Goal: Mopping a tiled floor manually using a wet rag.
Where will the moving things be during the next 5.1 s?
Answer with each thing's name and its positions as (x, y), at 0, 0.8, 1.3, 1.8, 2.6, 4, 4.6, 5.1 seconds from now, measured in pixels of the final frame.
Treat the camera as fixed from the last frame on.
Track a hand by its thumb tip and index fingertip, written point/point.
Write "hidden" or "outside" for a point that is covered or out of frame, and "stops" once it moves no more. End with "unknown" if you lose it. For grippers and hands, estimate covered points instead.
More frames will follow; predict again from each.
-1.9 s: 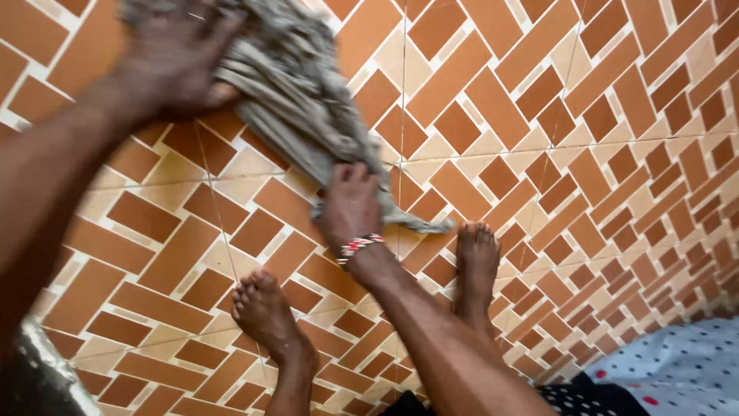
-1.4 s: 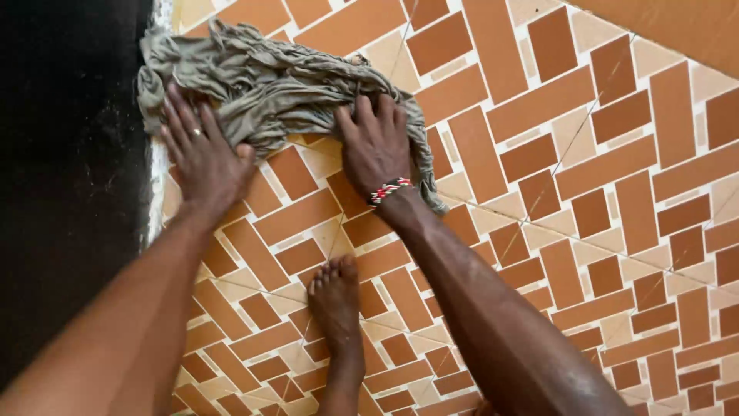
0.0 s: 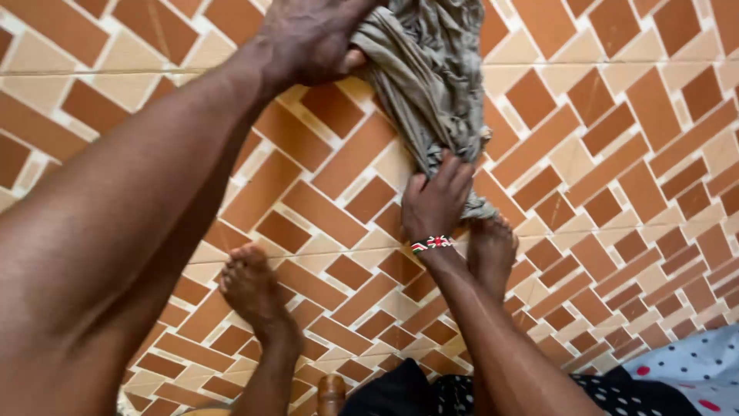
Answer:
grey wet rag: (430, 75) (142, 152) (450, 87) (516, 118) (96, 206) (300, 251) (379, 188) (417, 238)
right hand: (425, 180)/(448, 156) (215, 113)/(174, 96) (530, 63)/(519, 34) (535, 179)/(574, 160) (174, 213)/(149, 189) (350, 298)/(346, 275) (445, 141)/(436, 120) (409, 275)/(443, 251)

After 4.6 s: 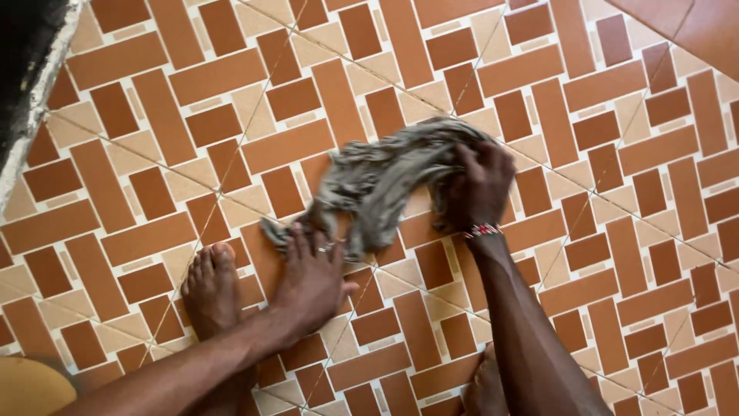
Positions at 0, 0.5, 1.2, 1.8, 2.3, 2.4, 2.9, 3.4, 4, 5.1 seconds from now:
grey wet rag: (387, 179) (397, 240) (542, 106) (581, 203) (583, 205) (580, 210) (585, 198) (596, 189) (513, 307) (352, 273)
left hand: (357, 283)/(334, 236) (339, 307)/(345, 283) (352, 225)/(357, 147) (357, 212)/(370, 141) (363, 211)/(379, 132) (362, 211)/(379, 133) (373, 210)/(384, 123) (377, 218)/(376, 133) (339, 216)/(345, 156) (327, 196)/(313, 160)
right hand: (455, 173)/(456, 148) (372, 275)/(413, 269) (508, 146)/(549, 110) (537, 229)/(584, 215) (538, 228)/(587, 214) (538, 229)/(587, 215) (543, 217)/(591, 205) (553, 207)/(604, 194) (464, 303)/(510, 302) (319, 303)/(345, 267)

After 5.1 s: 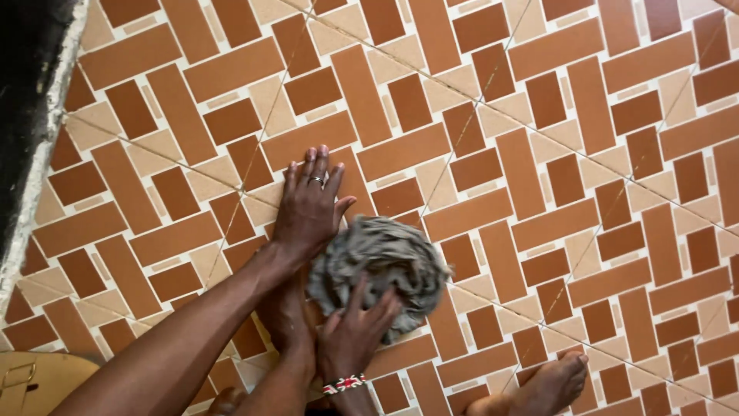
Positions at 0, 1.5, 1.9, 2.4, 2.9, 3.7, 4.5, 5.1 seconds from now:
grey wet rag: (379, 274) (436, 228) (496, 200) (387, 160) (439, 222) (468, 302) (375, 159) (396, 257)
left hand: (353, 199)/(338, 162) (331, 180)/(288, 122) (339, 187)/(293, 121) (321, 169)/(297, 110) (310, 160)/(295, 107) (299, 148)/(296, 102) (295, 155)/(297, 102) (337, 181)/(316, 147)
right hand: (347, 304)/(372, 269) (431, 272)/(457, 244) (478, 226)/(533, 201) (360, 227)/(384, 177) (425, 246)/(488, 245) (467, 340)/(486, 303) (376, 225)/(365, 191) (342, 251)/(376, 243)

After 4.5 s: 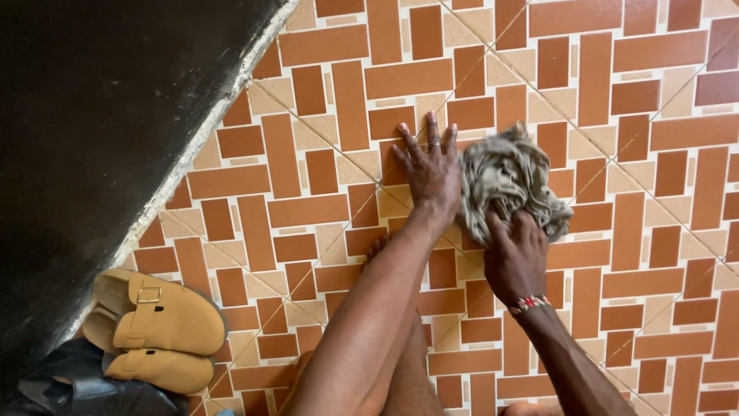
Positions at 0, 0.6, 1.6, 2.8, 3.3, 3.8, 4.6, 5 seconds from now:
grey wet rag: (510, 187) (495, 274) (309, 118) (240, 218) (396, 198) (287, 181) (267, 203) (345, 111)
left hand: (435, 165)/(452, 120) (477, 198)/(463, 164) (327, 147)/(295, 102) (248, 194)/(247, 225) (407, 219)/(385, 182) (271, 157)/(236, 137) (279, 222)/(238, 186) (347, 81)/(300, 55)
right hand: (492, 243)/(494, 212) (446, 257)/(473, 256) (489, 285)/(570, 242) (489, 282)/(573, 240) (491, 280)/(577, 239) stops

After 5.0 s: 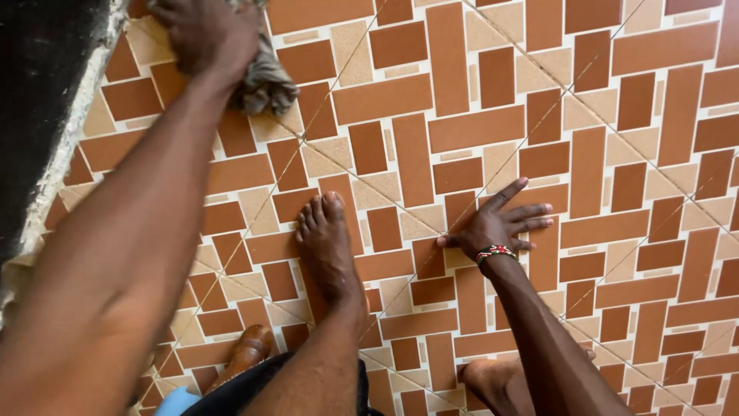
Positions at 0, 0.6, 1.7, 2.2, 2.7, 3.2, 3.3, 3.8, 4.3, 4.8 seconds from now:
grey wet rag: (248, 58) (435, 163) (427, 222) (543, 104) (405, 211) (543, 110) (539, 158) (414, 139) (512, 176) (442, 87)
left hand: (241, 18)/outside (365, 147)/(352, 116) (352, 174)/(305, 107) (340, 159)/(308, 99) (334, 151)/(308, 101) (353, 167)/(312, 101) (343, 155)/(312, 99) (329, 136)/(307, 94) (333, 145)/(310, 100) (342, 150)/(312, 93)
right hand: (439, 238)/(531, 187) (416, 193)/(452, 164) (386, 255)/(401, 211) (507, 149)/(536, 92) (374, 239)/(386, 190) (509, 147)/(541, 94) (505, 185)/(537, 139) (399, 178)/(388, 126) (478, 205)/(504, 161) (439, 128)/(426, 83)

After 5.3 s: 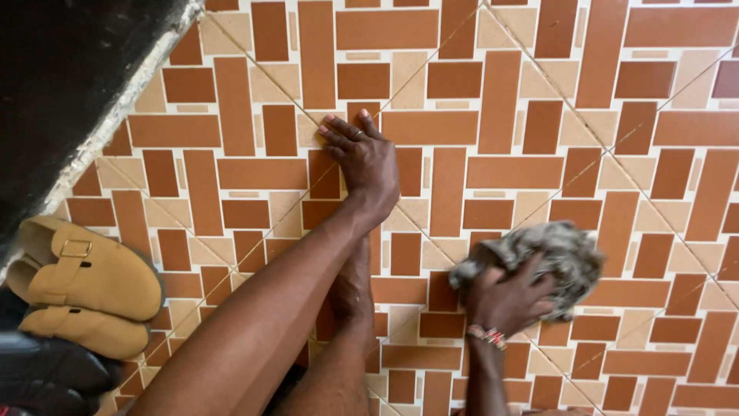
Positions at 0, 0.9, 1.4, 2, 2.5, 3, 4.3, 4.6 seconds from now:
grey wet rag: (537, 268) (575, 210) (456, 160) (459, 159) (457, 147) (356, 44) (341, 61) (445, 86)
left hand: (365, 150)/(357, 112) (365, 152)/(361, 110) (369, 143)/(361, 107) (484, 223)/(480, 161) (472, 210)/(470, 148) (354, 66)/(339, 40) (369, 37)/(357, 54) (472, 148)/(464, 109)
right hand: (500, 273)/(544, 245) (536, 231)/(587, 206) (461, 198)/(499, 155) (502, 266)/(603, 263) (504, 264)/(613, 260) (504, 266)/(611, 260) (504, 266)/(613, 259) (499, 255)/(610, 247)

